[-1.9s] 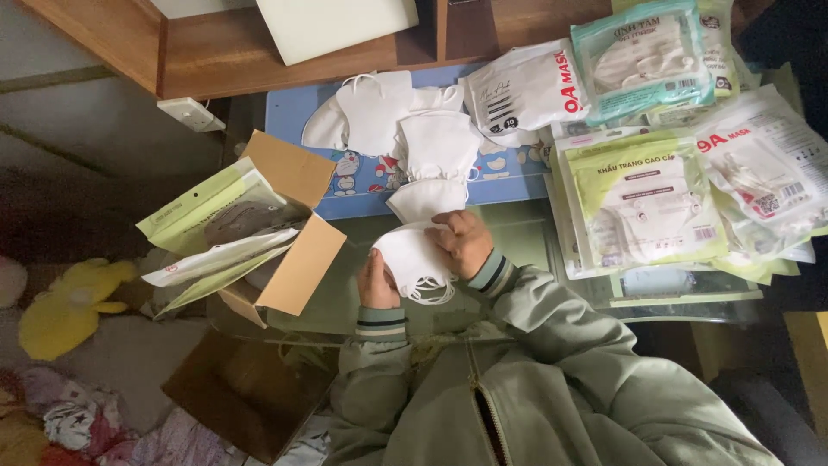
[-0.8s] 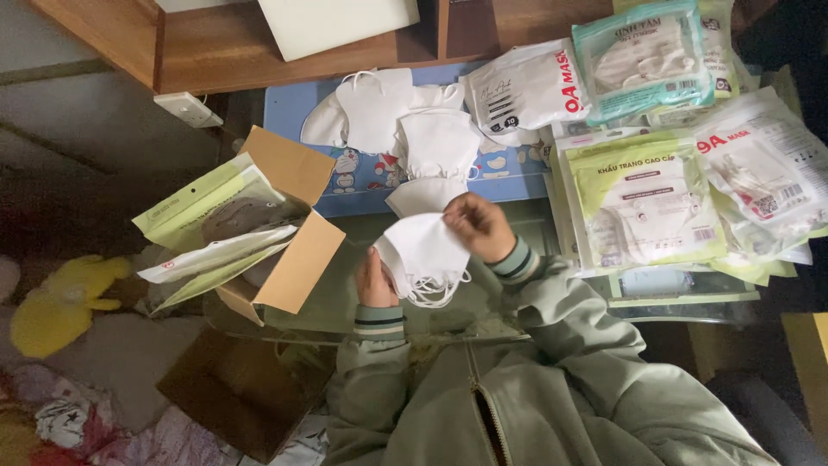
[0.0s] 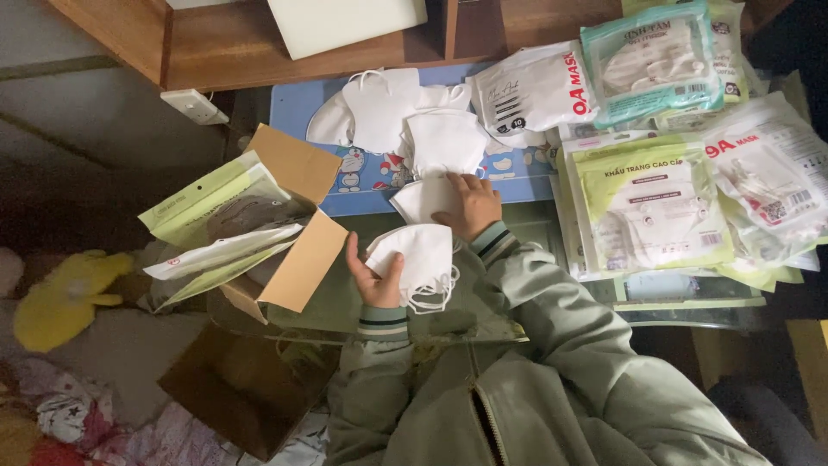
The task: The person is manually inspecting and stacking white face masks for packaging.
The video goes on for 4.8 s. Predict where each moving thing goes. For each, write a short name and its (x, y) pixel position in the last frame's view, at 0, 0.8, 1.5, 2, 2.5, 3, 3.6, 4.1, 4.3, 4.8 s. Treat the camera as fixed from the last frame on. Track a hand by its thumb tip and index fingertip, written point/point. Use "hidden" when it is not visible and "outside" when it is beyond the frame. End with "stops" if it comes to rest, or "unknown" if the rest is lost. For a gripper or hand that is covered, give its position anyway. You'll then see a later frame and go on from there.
white folded face mask: (424, 199) (429, 204) (412, 255) (411, 255) (412, 257) (413, 256) hidden hidden hidden hidden
white folded face mask: hidden hidden (426, 199) (426, 199) (426, 199) (450, 190) (416, 245) (425, 242) (421, 258) (420, 260)
white folded face mask: hidden hidden hidden hidden hidden (422, 199) (422, 199) (422, 199) (422, 199) (438, 206)
left hand: (404, 255)/(357, 236) (399, 253)/(395, 245) (394, 250)/(392, 249) (394, 248)/(393, 253) (394, 249)/(394, 254) (393, 247)/(394, 253) (369, 245)/(388, 242) (376, 245)/(393, 244) (389, 245)/(398, 247) (399, 257)/(377, 246)
right hand: (436, 218)/(449, 174) (451, 193)/(454, 186) (424, 229)/(430, 221) (439, 219)/(454, 176) (448, 207)/(452, 184) (477, 174)/(479, 173) (436, 219)/(440, 214) (446, 212)/(448, 207) (440, 228)/(442, 222) (466, 206)/(471, 192)

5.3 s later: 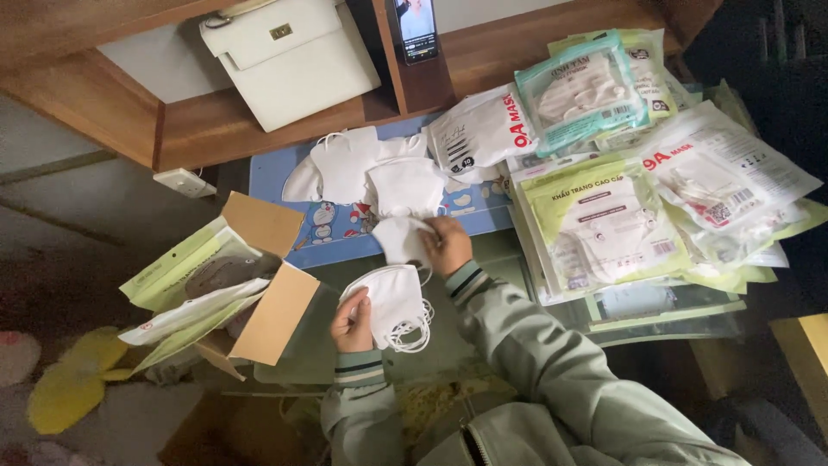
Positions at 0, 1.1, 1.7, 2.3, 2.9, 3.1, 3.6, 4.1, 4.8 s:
stack of white face masks: (387, 303) (384, 265) (390, 264) (390, 263) (406, 220) (406, 218) (403, 218) (390, 215) (390, 215)
white folded face mask: (404, 239) (414, 230) (390, 261) (336, 306) (378, 288) (382, 282) (382, 282) (371, 288) (377, 283)
white folded face mask: hidden hidden hidden hidden hidden hidden (408, 220) (401, 248) (381, 277)
left hand: (369, 297)/(365, 289) (355, 269)/(353, 257) (366, 272)/(364, 260) (299, 322)/(303, 315) (351, 291)/(356, 285) (358, 283)/(360, 277) (359, 285)/(359, 279) (351, 284)/(352, 277) (352, 282)/(357, 277)
right hand: (421, 231)/(424, 217) (439, 211)/(438, 212) (407, 238)/(406, 236) (400, 275)/(406, 223) (419, 225)/(435, 186) (421, 223)/(434, 184) (429, 211)/(429, 198) (420, 220)/(418, 221) (408, 231)/(418, 216)

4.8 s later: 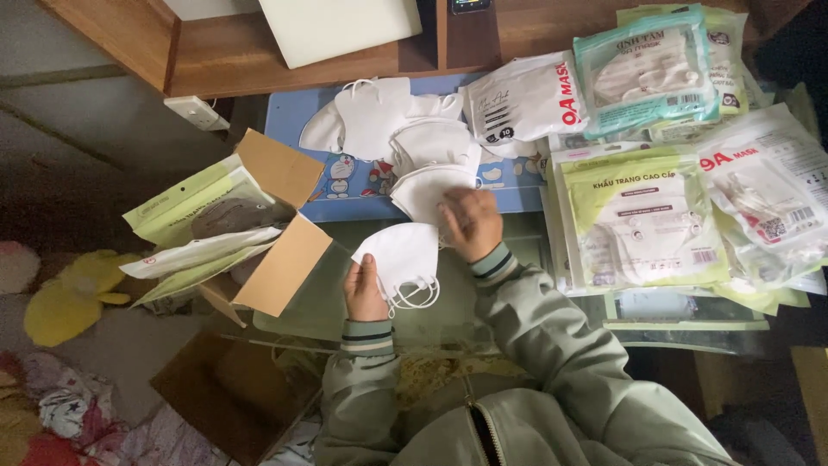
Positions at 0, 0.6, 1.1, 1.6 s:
right hand: (437, 208)/(450, 194) (449, 203)/(458, 181) (458, 194)/(460, 185) (468, 192)/(472, 191)

